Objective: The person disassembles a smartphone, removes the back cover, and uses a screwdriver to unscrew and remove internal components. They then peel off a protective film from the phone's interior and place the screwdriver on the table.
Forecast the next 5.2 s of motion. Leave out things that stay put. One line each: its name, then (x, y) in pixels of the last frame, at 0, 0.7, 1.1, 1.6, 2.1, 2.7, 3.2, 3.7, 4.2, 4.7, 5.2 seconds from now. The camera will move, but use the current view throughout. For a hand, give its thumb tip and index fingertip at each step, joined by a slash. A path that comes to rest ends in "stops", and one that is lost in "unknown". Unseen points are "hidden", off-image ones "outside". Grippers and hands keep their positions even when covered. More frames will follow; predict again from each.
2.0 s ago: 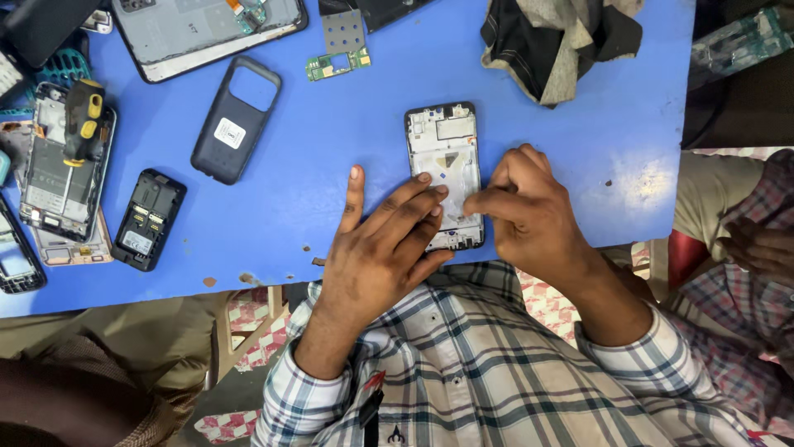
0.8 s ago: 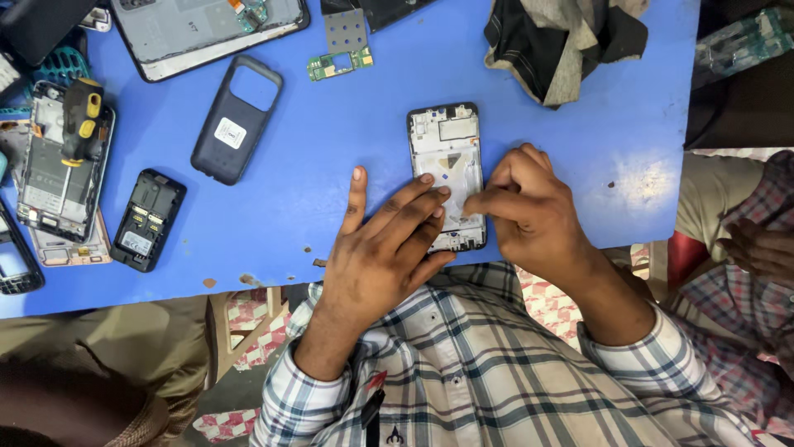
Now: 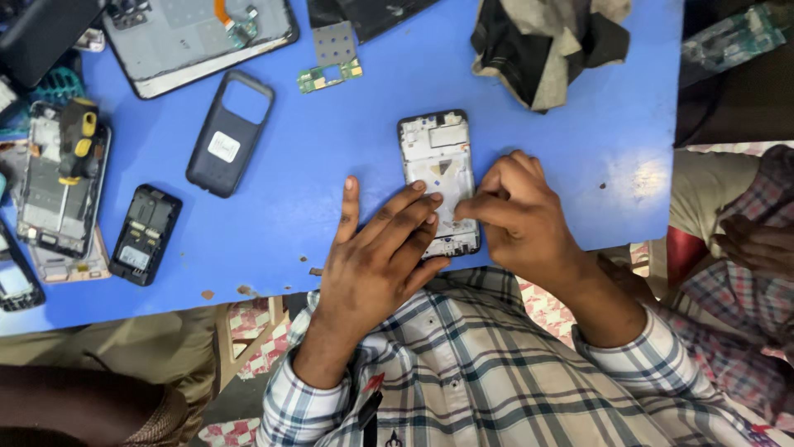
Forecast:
left hand: (444, 264)/(433, 224) (450, 264)/(437, 220) (449, 299)/(426, 240) (453, 292)/(431, 205) (449, 275)/(427, 204) (448, 271)/(428, 205) (447, 270)/(427, 208) stops
right hand: (484, 209)/(460, 210) (491, 213)/(469, 216) (498, 209)/(475, 207) (475, 212)/(470, 211) (468, 210)/(458, 214) (476, 212)/(463, 217) (484, 211)/(467, 217) stops

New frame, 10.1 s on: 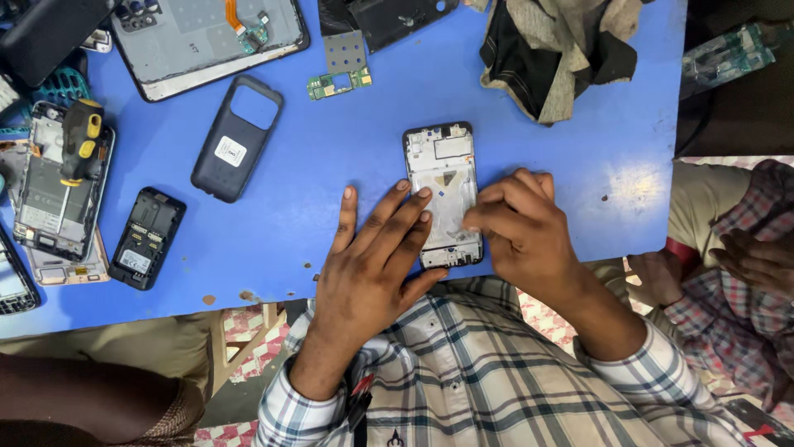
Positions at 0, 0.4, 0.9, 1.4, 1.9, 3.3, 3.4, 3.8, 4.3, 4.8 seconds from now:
small thin metal blade: (462, 230) (462, 230) (461, 232) (463, 232) (464, 233) (489, 229) (491, 228) (490, 227) (497, 224) (493, 230)
left hand: (444, 275)/(425, 221) (443, 275)/(425, 218) (442, 276)/(424, 221) (442, 276)/(424, 221) (444, 274)/(423, 222) (459, 300)/(437, 295) (438, 312)/(412, 312) (413, 313)/(398, 296) (464, 260)/(471, 234) (463, 255)/(465, 247)
right hand: (492, 223)/(469, 222) (495, 224)/(469, 221) (492, 227)/(467, 223) (491, 223)/(468, 225) (494, 222)/(471, 223) (495, 222)/(500, 217) stops

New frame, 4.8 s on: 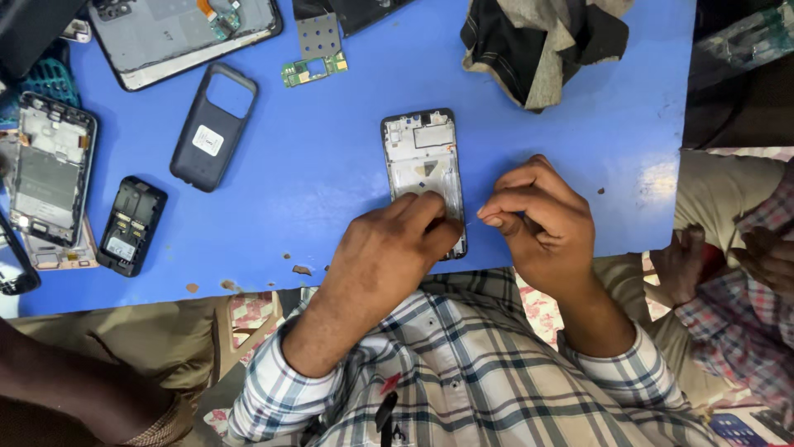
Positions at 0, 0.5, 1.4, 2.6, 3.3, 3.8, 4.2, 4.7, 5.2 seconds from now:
silver smartphone mid-frame with black rim: (424, 184) (424, 184) (424, 184) (424, 184) (424, 184) (427, 184) (406, 207) (402, 215) (425, 214)
small thin metal blade: (473, 221) (474, 218) (481, 213) (470, 225) (483, 210) (476, 203) (477, 188) (467, 210) (451, 216)
left hand: (442, 246)/(444, 238) (432, 237)/(438, 228) (371, 283)/(358, 272) (471, 239)/(460, 210) (397, 303)/(357, 307) (420, 284)/(432, 181) (442, 258)/(396, 181) (436, 252)/(403, 178) (455, 237)/(396, 173)
right hand: (481, 211)/(486, 207) (478, 209)/(485, 204) (486, 207)/(489, 201) (473, 218)/(481, 214) (500, 195)/(503, 191) (498, 195)/(494, 187) (508, 192)/(506, 177) (481, 211)/(481, 200) (472, 216)/(465, 209)

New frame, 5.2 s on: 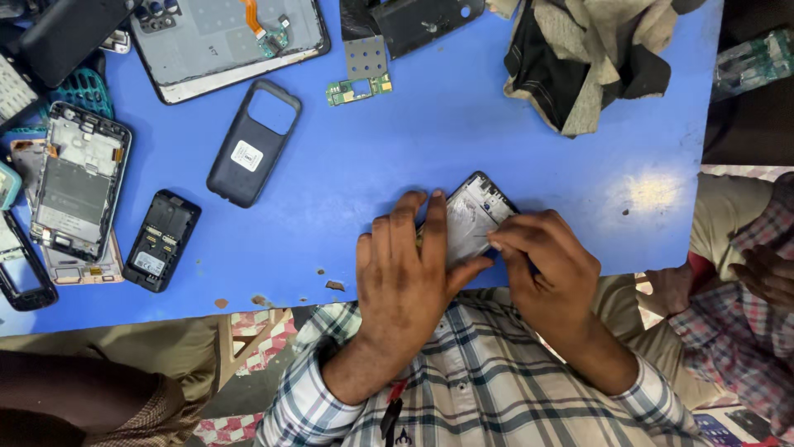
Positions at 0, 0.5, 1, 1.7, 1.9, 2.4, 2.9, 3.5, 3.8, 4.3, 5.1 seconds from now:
small thin metal blade: (483, 237) (475, 210) stops
left hand: (489, 259)/(433, 195) (467, 268)/(440, 196) (467, 274)/(438, 200) (466, 271)/(436, 202) stops
right hand: (503, 237)/(499, 232) (492, 199)/(487, 197) (484, 195)/(491, 189) (487, 198)/(493, 194) (483, 202)/(489, 198) (489, 200)/(488, 195) (489, 201)/(489, 196) (488, 202)/(489, 194) (490, 199)/(490, 192) (486, 202)/(487, 194) (483, 203)/(485, 197)

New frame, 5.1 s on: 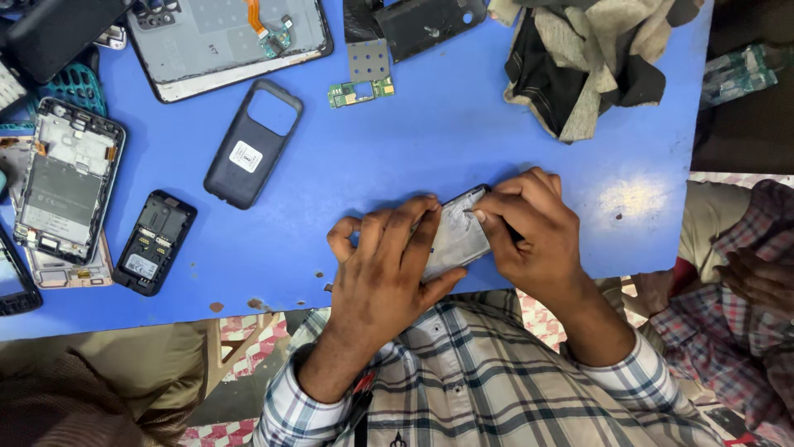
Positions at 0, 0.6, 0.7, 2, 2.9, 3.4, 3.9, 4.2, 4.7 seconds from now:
left hand: (462, 273)/(432, 210) (460, 274)/(431, 212) (461, 275)/(432, 211) (440, 285)/(421, 243) (463, 270)/(440, 213) stops

